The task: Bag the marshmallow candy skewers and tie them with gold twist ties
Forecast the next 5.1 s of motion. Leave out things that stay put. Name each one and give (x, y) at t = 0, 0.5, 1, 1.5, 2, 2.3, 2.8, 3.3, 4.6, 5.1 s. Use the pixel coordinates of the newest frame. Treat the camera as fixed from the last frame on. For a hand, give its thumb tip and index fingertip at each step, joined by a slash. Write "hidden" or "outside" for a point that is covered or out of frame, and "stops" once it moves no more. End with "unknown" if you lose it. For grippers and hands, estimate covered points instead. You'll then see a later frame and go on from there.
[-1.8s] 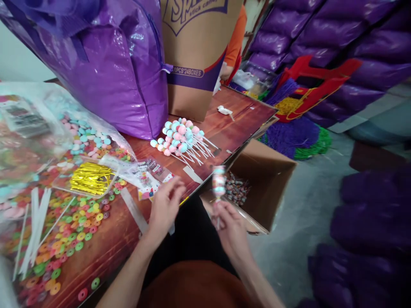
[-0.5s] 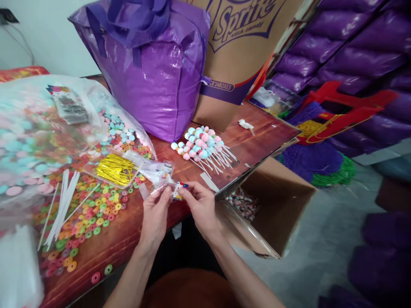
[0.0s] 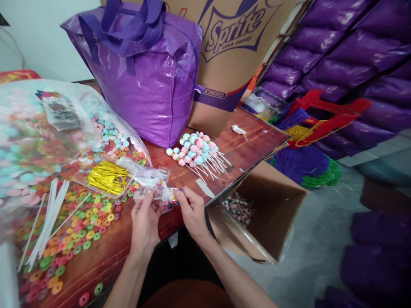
clear printed candy bag: (157, 194) (157, 188) (156, 187) (150, 189) (149, 190) (151, 191) (151, 193) (154, 196) (150, 197) (150, 198)
marshmallow candy skewer: hidden hidden hidden hidden (191, 185) (190, 195) (186, 201) (180, 208) (163, 206) (164, 207)
left hand: (156, 190)/(155, 191) (151, 186)/(147, 192) (151, 185)/(147, 190) (141, 186)/(144, 189) (136, 188)/(140, 190) (137, 189)/(141, 192) (138, 188)/(138, 195) (144, 189)/(142, 199) (152, 192)/(155, 192) (156, 193)/(158, 194)
right hand: (176, 192)/(184, 207) (174, 183)/(183, 197) (177, 182)/(184, 194) (208, 146)/(206, 149) (214, 197)/(209, 198) (216, 208)/(210, 208) (212, 212)/(206, 211) (207, 219)/(202, 220) (178, 221)/(180, 232) (178, 219)/(180, 232)

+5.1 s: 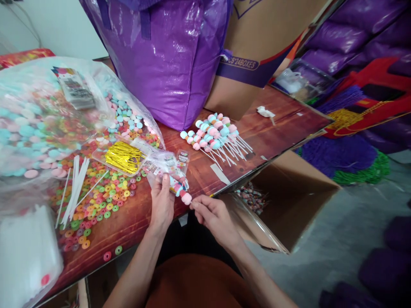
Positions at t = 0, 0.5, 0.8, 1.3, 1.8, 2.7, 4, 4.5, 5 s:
clear printed candy bag: (164, 179) (163, 180) (162, 180) (167, 177) (169, 177) (170, 177) (169, 177) (169, 175) (170, 173)
left hand: (169, 174)/(171, 175) (169, 174)/(172, 176) (160, 171)/(166, 171) (169, 172)/(173, 177) (174, 176)/(178, 178) (176, 178)/(186, 182) (171, 176)/(176, 182) (177, 179)/(175, 182) (165, 173)/(172, 177)
right hand: (191, 201)/(192, 213) (198, 200)/(192, 205) (192, 206)/(185, 212) (196, 203)/(189, 204) (192, 204)/(185, 207) (190, 201)/(185, 204) (191, 197)/(191, 205) (188, 197)/(189, 207) (188, 196)/(186, 204)

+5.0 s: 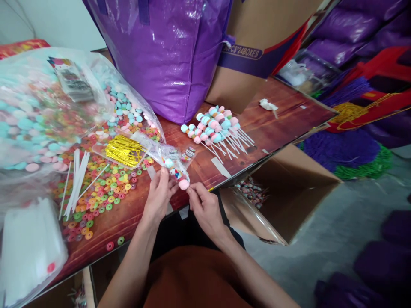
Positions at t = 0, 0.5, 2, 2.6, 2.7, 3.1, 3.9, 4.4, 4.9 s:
clear printed candy bag: (170, 166) (169, 169) (167, 166) (156, 167) (140, 168) (73, 176) (99, 172) (119, 163) (145, 158)
marshmallow candy skewer: (177, 174) (172, 174) (169, 169) (157, 169) (141, 170) (74, 177) (100, 174) (119, 165) (144, 160)
gold twist tie: hidden hidden hidden hidden hidden hidden hidden (120, 182) (136, 177)
left hand: (165, 166)/(173, 170) (173, 164)/(180, 172) (179, 176)/(187, 177) (166, 182)/(177, 182) (153, 186)/(161, 183) (95, 188)/(97, 197) (103, 188)/(109, 193) (122, 184)/(119, 187) (141, 177)/(141, 185)
right hand: (189, 189)/(186, 197) (186, 189)/(180, 190) (180, 192)/(180, 204) (169, 183)/(172, 196) (156, 183)/(163, 198) (129, 160)/(128, 166) (125, 143)/(122, 146) (127, 177)/(135, 177) (148, 179)/(149, 183)

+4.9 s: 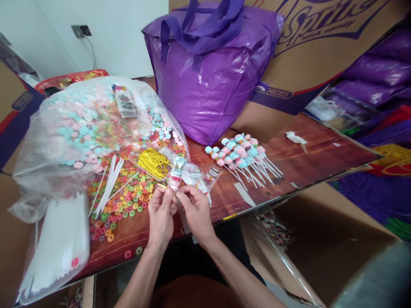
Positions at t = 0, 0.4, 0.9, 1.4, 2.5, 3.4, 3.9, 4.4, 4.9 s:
clear printed candy bag: (177, 172) (184, 182) (200, 183) (193, 178) (274, 210) hidden hidden hidden hidden
marshmallow candy skewer: (177, 174) (183, 184) (198, 184) (193, 180) (273, 212) hidden hidden hidden hidden
gold twist tie: (167, 188) (180, 203) (189, 200) (190, 196) (268, 231) hidden hidden hidden hidden
clear printed candy bag: hidden hidden hidden hidden (203, 180) (202, 180) (205, 191) (202, 190) (202, 193)
left hand: (174, 189)/(170, 197) (183, 199)/(179, 202) (191, 200)/(190, 199) (193, 195)/(188, 199) (222, 200)/(221, 195) (195, 184)/(201, 188) (197, 189)/(207, 190) (208, 196)/(202, 196) (207, 191)/(202, 192)
right hand: (177, 192)/(177, 196) (183, 198)/(185, 204) (191, 198)/(193, 203) (196, 203)/(186, 202) (268, 232)/(259, 236) (207, 199)/(205, 203) (216, 203)/(219, 215) (219, 198)/(219, 206) (216, 194)/(219, 207)

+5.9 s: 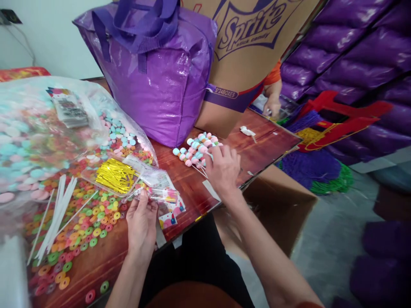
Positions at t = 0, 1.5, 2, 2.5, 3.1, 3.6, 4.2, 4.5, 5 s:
clear printed candy bag: (159, 195) (153, 201) (153, 202) (158, 202) (167, 202) (159, 200) (102, 208) (49, 215) (74, 207)
marshmallow candy skewer: hidden (182, 208) (174, 209) (172, 212) (170, 207) (161, 202) (104, 209) (51, 216) (75, 209)
left hand: (148, 189)/(144, 194) (153, 196)/(152, 197) (158, 196)/(159, 196) (160, 196)/(165, 198) (171, 200)/(175, 202) (167, 201)/(171, 199) (128, 219)/(132, 209) (77, 228)/(84, 229) (85, 223)/(92, 222)
right hand: (206, 156)/(207, 160) (211, 219)/(208, 224) (200, 223)/(199, 230) (187, 224)/(188, 238) (180, 219)/(181, 231) (178, 224)/(178, 235) (132, 219)/(131, 226) (111, 207)/(112, 218) (118, 170)/(118, 165)

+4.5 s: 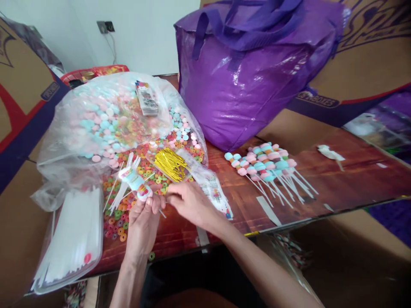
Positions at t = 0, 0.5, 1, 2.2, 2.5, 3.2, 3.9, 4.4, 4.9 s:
clear printed candy bag: (135, 181) (144, 181) (149, 181) (174, 178) (199, 186) (224, 195) (228, 191) (249, 194) (295, 247)
marshmallow candy skewer: (136, 183) (145, 182) (150, 182) (174, 179) (199, 188) (224, 197) (227, 193) (248, 196) (295, 249)
gold twist tie: hidden hidden hidden (167, 196) (187, 204) (217, 215) (222, 211) (242, 212) hidden
left hand: (153, 200)/(154, 201) (152, 197)/(154, 198) (155, 198)/(155, 200) (172, 198)/(167, 200) (194, 205)/(189, 207) (222, 212)/(214, 215) (228, 215)/(217, 210) (244, 213)/(238, 210) (290, 247)/(285, 268)
right hand: (170, 191)/(169, 201) (173, 159)/(172, 154) (174, 161)/(171, 159) (173, 197)/(177, 204) (194, 205)/(200, 214) (221, 213)/(218, 218) (232, 223)/(220, 217) (251, 220)/(238, 220) (315, 261)/(302, 265)

